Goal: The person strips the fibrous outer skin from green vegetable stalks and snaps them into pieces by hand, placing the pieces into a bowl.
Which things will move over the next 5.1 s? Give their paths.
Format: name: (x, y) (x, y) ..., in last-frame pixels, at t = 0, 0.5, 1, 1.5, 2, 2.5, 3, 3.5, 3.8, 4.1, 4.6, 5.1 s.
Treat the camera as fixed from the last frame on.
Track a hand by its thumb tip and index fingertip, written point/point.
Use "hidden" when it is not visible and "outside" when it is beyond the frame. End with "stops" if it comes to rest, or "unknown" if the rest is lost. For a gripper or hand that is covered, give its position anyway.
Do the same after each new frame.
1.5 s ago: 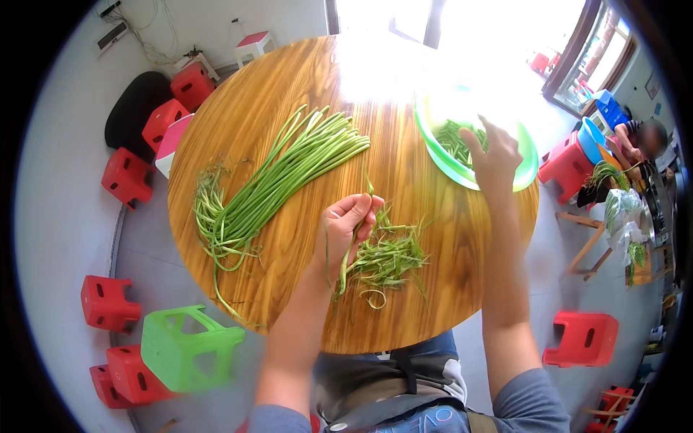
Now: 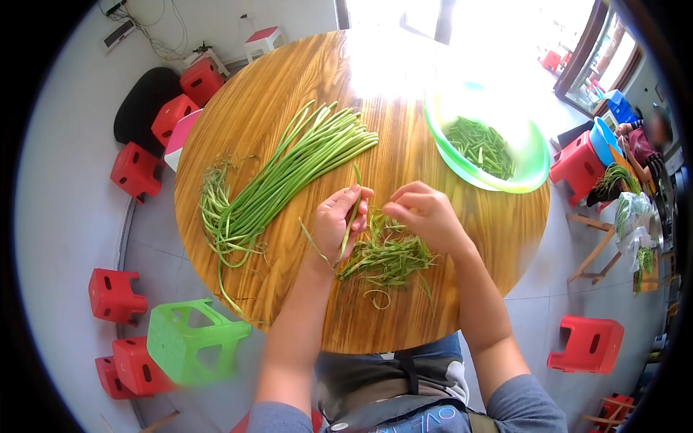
green vegetable stalk: (350, 224) (386, 218) (367, 234) (388, 209) (375, 215) (361, 233) (381, 211) (385, 211) (367, 223) (370, 232) (381, 209) (348, 227)
left hand: (353, 186)/(368, 194) (391, 209)/(400, 217) (373, 206)/(384, 216) (395, 216)/(397, 215) (378, 206)/(384, 212) (368, 200)/(378, 207) (380, 213)/(385, 216) (389, 208)/(395, 209) (365, 205)/(373, 209) (383, 203)/(393, 209) (393, 215)/(395, 216) (345, 187)/(353, 187)
right hand: (390, 211)/(391, 202) (401, 190)/(400, 186) (384, 210)/(380, 200) (403, 187)/(396, 196) (394, 198)/(392, 190) (397, 191)/(386, 189) (392, 192)/(382, 193) (398, 191)/(390, 185) (380, 210)/(378, 203) (403, 188)/(390, 185) (393, 196)/(387, 197) (397, 199)/(393, 203)

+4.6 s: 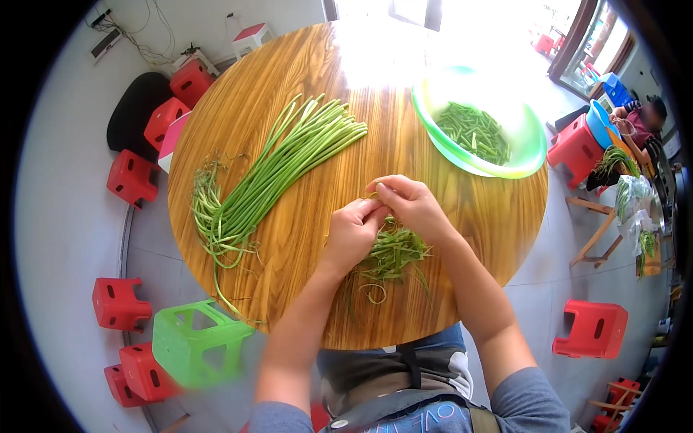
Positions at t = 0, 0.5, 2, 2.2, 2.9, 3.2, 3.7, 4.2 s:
green vegetable stalk: (370, 201) (338, 221) (343, 208) (353, 216) (360, 207) (352, 210) (368, 211) (370, 187)
left hand: (383, 207)/(385, 207) (332, 181)/(341, 180) (340, 181)/(347, 173) (351, 184)/(356, 181) (361, 197)/(369, 206) (354, 196)/(360, 214) (361, 192)/(366, 214) (368, 198)/(362, 194)
right hand: (381, 187)/(376, 189) (386, 191)/(383, 194) (377, 215)/(385, 205) (380, 199)/(381, 181) (388, 198)/(379, 190) (381, 211)/(370, 202) (372, 202)/(383, 206) (378, 184)/(368, 184)

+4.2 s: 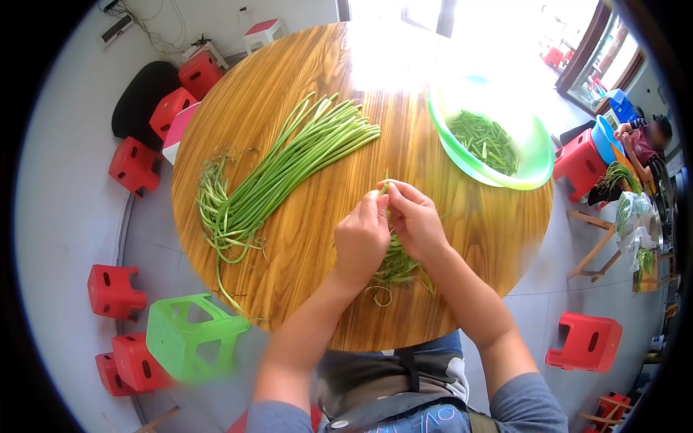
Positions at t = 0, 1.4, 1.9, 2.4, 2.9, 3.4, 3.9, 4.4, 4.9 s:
long green vegetable stalk: hidden hidden (273, 205) (274, 98) (347, 277) (361, 270) (372, 271) (370, 276) (364, 271)
left hand: (383, 200)/(377, 196) (361, 191)/(363, 189) (348, 184)/(353, 185) (330, 172)/(342, 168) (387, 204)/(402, 209) (392, 207)/(407, 211) (393, 208)/(407, 216) (385, 205)/(395, 218) (365, 188)/(379, 189)
right hand: (393, 187)/(382, 186) (349, 150)/(342, 139) (349, 138)/(339, 138) (429, 113)/(415, 98) (395, 204)/(391, 196) (425, 162)/(410, 159) (410, 176)/(401, 182) (393, 195)/(392, 190) (411, 173)/(406, 171)

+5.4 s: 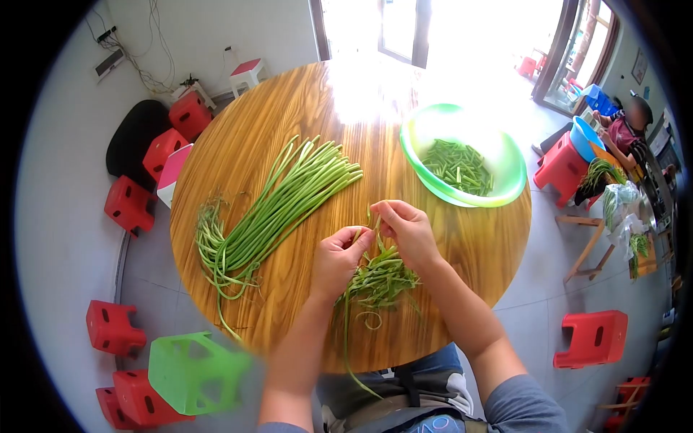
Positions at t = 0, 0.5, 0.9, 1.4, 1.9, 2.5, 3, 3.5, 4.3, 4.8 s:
long green vegetable stalk: (348, 301) (351, 303) (353, 306) (351, 299) (352, 299) (350, 308) (352, 296) (347, 290) (349, 299) (326, 277)
left hand: (371, 233)/(371, 232) (354, 220)/(367, 226) (343, 219)/(377, 229) (370, 238)/(379, 250) (355, 233)/(363, 243) (374, 239)/(379, 248) (347, 222)/(361, 227) (332, 219)/(345, 220) (350, 223)/(361, 229) (284, 210)/(295, 211)
right hand: (381, 205)/(372, 211) (443, 172)/(454, 164) (362, 233)/(361, 231) (383, 209)/(379, 208) (374, 218)/(374, 215) (371, 217)/(362, 224) (397, 203)/(388, 204) (440, 178)/(434, 169) (371, 230)/(373, 228) (396, 217)/(394, 209)

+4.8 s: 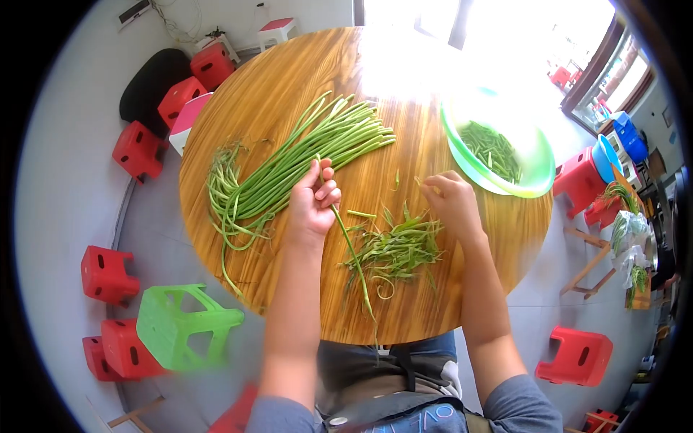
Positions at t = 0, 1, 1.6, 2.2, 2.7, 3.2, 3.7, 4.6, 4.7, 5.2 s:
long green vegetable stalk: (346, 238) (367, 268) (379, 254) (379, 252) (382, 247) (379, 248) (379, 240) (379, 247) (375, 248) (368, 238)
left hand: (313, 160)/(325, 162) (386, 185)/(404, 196) (383, 196)/(393, 203) (383, 184)/(397, 193) (390, 185)/(407, 195) (395, 201)/(403, 210) (394, 195)/(402, 201) (388, 188)/(403, 192) (386, 186)/(401, 191) (366, 175)/(380, 177)
right hand: (430, 187)/(428, 178) (406, 174)/(401, 173) (397, 194)/(395, 187) (448, 160)/(438, 162) (403, 183)/(395, 187) (415, 173)/(411, 174) (417, 175)/(409, 178) (412, 185)/(414, 177) (409, 189)/(412, 183) (412, 213)/(412, 208)

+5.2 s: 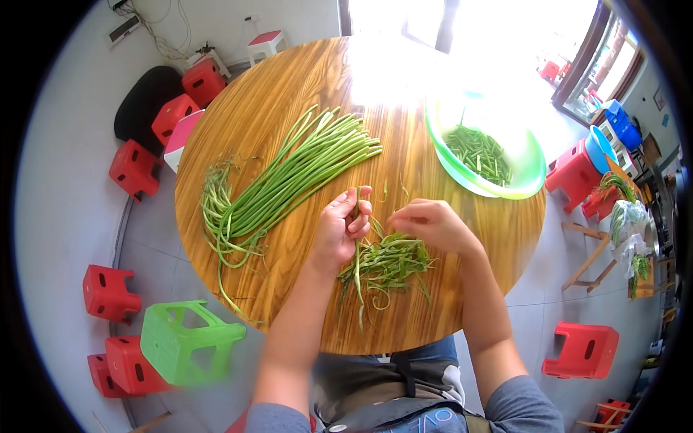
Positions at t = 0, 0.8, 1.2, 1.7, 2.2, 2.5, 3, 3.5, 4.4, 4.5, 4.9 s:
long green vegetable stalk: (357, 251) (390, 231) (390, 233) (375, 237) (356, 227) (376, 225) (382, 233) (356, 214) (392, 229) (384, 232) (373, 229)
left hand: (351, 189)/(366, 190) (388, 220)/(402, 233) (392, 215)/(404, 229) (379, 211)/(384, 222) (345, 188)/(362, 192) (377, 201)/(394, 207) (380, 204)/(391, 203) (348, 189)/(365, 187) (390, 217)/(400, 233) (387, 217)/(394, 233) (377, 209)/(385, 224)
right hand: (399, 224)/(398, 219) (419, 182)/(406, 184) (415, 185)/(399, 192) (387, 223)/(384, 214) (415, 187)/(409, 186) (423, 180)/(410, 186) (408, 196)/(405, 198) (399, 220)/(392, 212) (410, 194)/(401, 200) (403, 199)/(398, 196) (395, 207)/(396, 200)

